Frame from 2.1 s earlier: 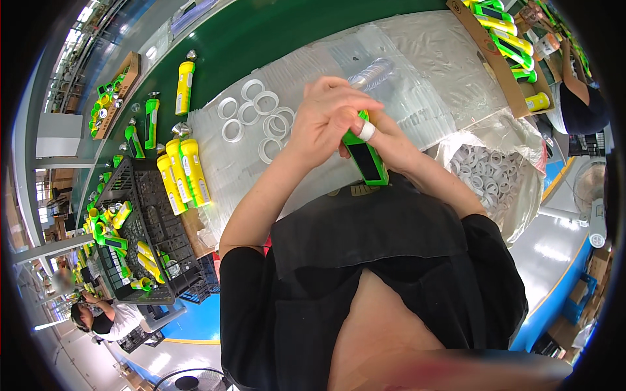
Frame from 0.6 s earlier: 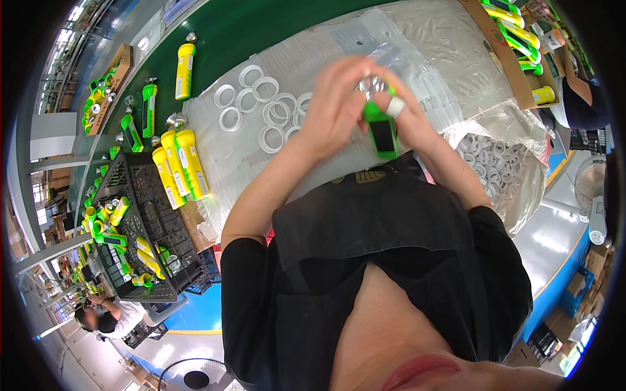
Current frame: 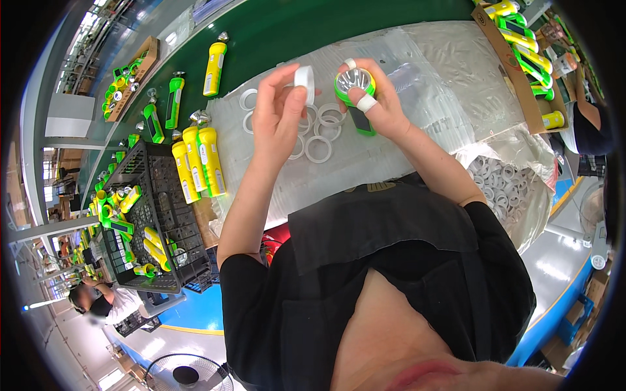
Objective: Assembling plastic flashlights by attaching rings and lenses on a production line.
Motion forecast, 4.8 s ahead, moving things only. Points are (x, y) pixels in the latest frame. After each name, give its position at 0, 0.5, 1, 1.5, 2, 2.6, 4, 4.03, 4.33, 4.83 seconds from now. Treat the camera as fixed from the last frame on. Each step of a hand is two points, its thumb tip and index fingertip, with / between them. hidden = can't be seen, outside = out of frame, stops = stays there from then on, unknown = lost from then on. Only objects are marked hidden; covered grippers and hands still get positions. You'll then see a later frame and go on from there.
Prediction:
green and yellow flashlight: (359, 103) (356, 107) (366, 109) (368, 110) (369, 110) (389, 92) outside outside hidden hidden
green and yellow flashlight: (214, 68) (214, 68) (214, 68) (214, 68) (214, 68) (214, 68) (373, 93) (374, 103) (378, 153) (402, 138)
white plastic ring: (304, 86) (336, 80) (371, 83) (374, 72) (376, 71) (415, 70) outside outside hidden hidden
left hand: (308, 90)/(297, 67) (347, 105)/(337, 80) (382, 107)/(369, 80) (386, 98)/(371, 73) (388, 95)/(369, 71) (391, 137)/(372, 43) (335, 67)/(335, 55) (333, 59)/(342, 50) (355, 70)/(377, 75) (386, 79)/(385, 59)
right hand: (347, 90)/(343, 69) (344, 89)/(340, 54) (389, 91)/(373, 69) (365, 80)/(392, 52) (368, 83)/(376, 52) (406, 88)/(398, 54) (362, 70)/(357, 60) (365, 81)/(357, 71) (366, 135)/(352, 122) (406, 95)/(384, 87)

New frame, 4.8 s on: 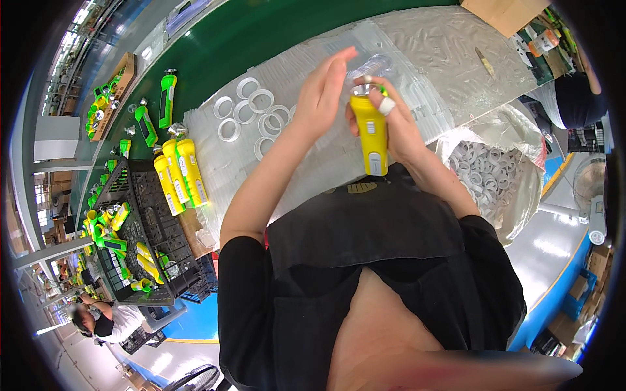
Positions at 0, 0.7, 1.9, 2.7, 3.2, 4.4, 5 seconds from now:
green and yellow flashlight: (372, 132) (369, 138) (330, 130) (323, 127) (317, 117) (324, 120) (317, 102)
clear plastic lens: hidden (354, 102) (315, 103) (314, 101) (316, 106) (322, 107) (322, 79)
left hand: (354, 73)/(353, 54) (346, 108)/(358, 87) (305, 111)/(316, 76) (304, 108)/(309, 72) (286, 97)/(295, 66) (304, 107)/(322, 84) (243, 123)/(227, 113)
right hand: (375, 87)/(354, 81) (360, 103)/(343, 99) (314, 112)/(300, 97) (311, 112)/(301, 90) (315, 122)/(303, 85) (319, 121)/(304, 92) (319, 88)/(307, 69)

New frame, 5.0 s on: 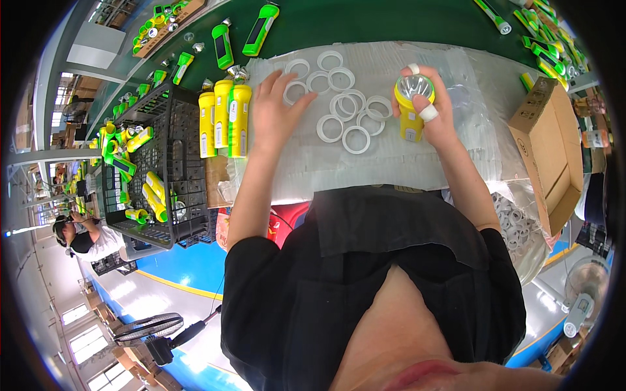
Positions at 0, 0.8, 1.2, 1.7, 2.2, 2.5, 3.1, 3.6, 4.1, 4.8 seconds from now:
green and yellow flashlight: (413, 109) (418, 113) (429, 118) (438, 121) (427, 125) (428, 124) (429, 124) (450, 112) (395, 25) outside
green and yellow flashlight: (260, 30) (260, 30) (260, 30) (260, 30) (260, 30) (260, 30) (260, 30) (260, 30) (260, 30) (400, 59)
white plastic ring: (295, 93) (407, 83) (439, 88) (451, 99) (448, 91) (447, 88) (447, 86) (463, 103) (478, 53) (485, 11)
left hand: (309, 93)/(297, 77) (401, 110)/(401, 88) (425, 120)/(423, 90) (445, 123)/(438, 92) (444, 112)/(436, 87) (447, 110)/(438, 85) (443, 110)/(431, 83) (444, 141)/(449, 64) (389, 40)/(379, 7) (398, 74)/(378, 25)
right hand: (409, 94)/(403, 71) (409, 92)/(404, 62) (437, 103)/(439, 74) (462, 105)/(452, 81) (440, 96)/(460, 75) (438, 88)/(459, 75) (432, 88)/(457, 72) (454, 111)/(467, 81) (415, 6)/(415, 8) (397, 34)/(395, 31)

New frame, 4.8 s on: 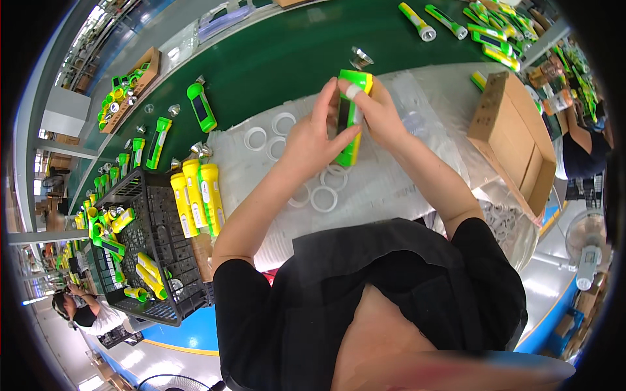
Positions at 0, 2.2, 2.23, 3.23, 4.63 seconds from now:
green and yellow flashlight: (350, 117) (426, 196) (425, 196) (410, 176) (385, 175)
white plastic ring: (338, 165) (338, 165) (338, 165) (338, 165) (386, 135)
left hand: (352, 125)/(325, 79) (400, 148)/(402, 122) (403, 155)/(409, 128) (365, 196)/(371, 167) (392, 161)/(380, 133)
right hand: (344, 87)/(343, 80) (422, 154)/(403, 141) (419, 156)/(399, 142) (415, 143)/(393, 116) (407, 141)/(392, 124)

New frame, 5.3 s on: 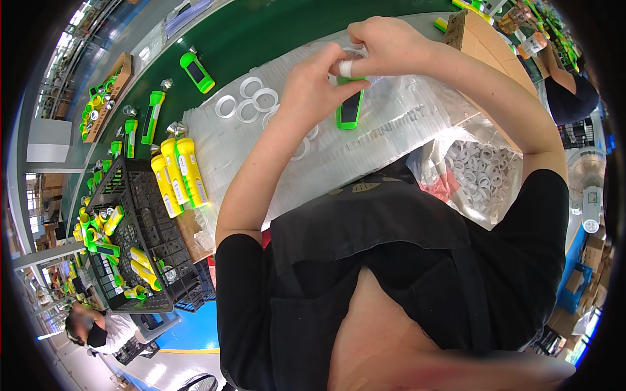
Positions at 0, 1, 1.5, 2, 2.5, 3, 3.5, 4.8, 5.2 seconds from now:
green and yellow flashlight: (350, 98) (315, 41) outside outside hidden hidden hidden hidden hidden
green and yellow flashlight: (197, 72) (197, 72) (210, 58) (335, 89) (360, 139) (404, 115) (360, 120) (320, 83) (333, 87)
white plastic ring: (352, 61) (332, 29) outside outside hidden hidden hidden hidden hidden
white plastic ring: (226, 107) (226, 107) (226, 107) (226, 107) (226, 107) (226, 107) (226, 107) (302, 60) (337, 60)
left hand: (365, 88)/(346, 63) (318, 61)/(306, 38) (225, 58)/(199, 50) (295, 57)/(288, 42) (339, 100)/(354, 87) (365, 91)/(353, 66) (332, 106)/(342, 81) (316, 89)/(309, 63) (349, 87)/(334, 61)
right hand: (355, 67)/(360, 49) (325, 19)/(320, 17) outside (337, 72)/(321, 69) (343, 108)/(328, 99) (407, 78)/(387, 74) (341, 104)/(327, 101) (315, 67)/(303, 45) (356, 70)/(335, 49)

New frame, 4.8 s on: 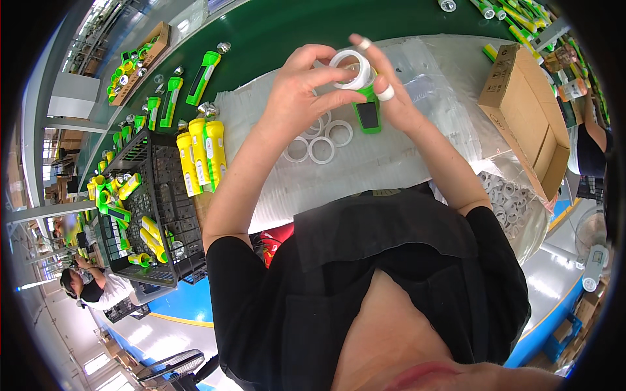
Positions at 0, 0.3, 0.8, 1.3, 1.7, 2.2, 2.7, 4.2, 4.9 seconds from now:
green and yellow flashlight: (365, 101) (377, 105) (379, 108) (382, 107) (402, 123) outside outside hidden hidden
green and yellow flashlight: (202, 77) (202, 77) (202, 77) (202, 77) (202, 77) (202, 77) (339, 63) (435, 151) (387, 159)
white plastic ring: (349, 70) (384, 75) (385, 71) (393, 74) (459, 92) outside outside hidden hidden
left hand: (357, 100)/(354, 72) (390, 104)/(380, 74) (396, 94)/(384, 70) (398, 96)/(387, 71) (407, 167)/(418, 104) (241, 61)/(217, 40) (344, 75)/(326, 38) (402, 100)/(395, 73) (372, 120)/(388, 105)
right hand: (360, 77)/(351, 51) (400, 88)/(383, 63) (387, 74)/(407, 50) (386, 79)/(390, 56) (444, 103)/(419, 55) outside (336, 34)/(338, 37) (445, 110)/(421, 99) (377, 118)/(361, 111)

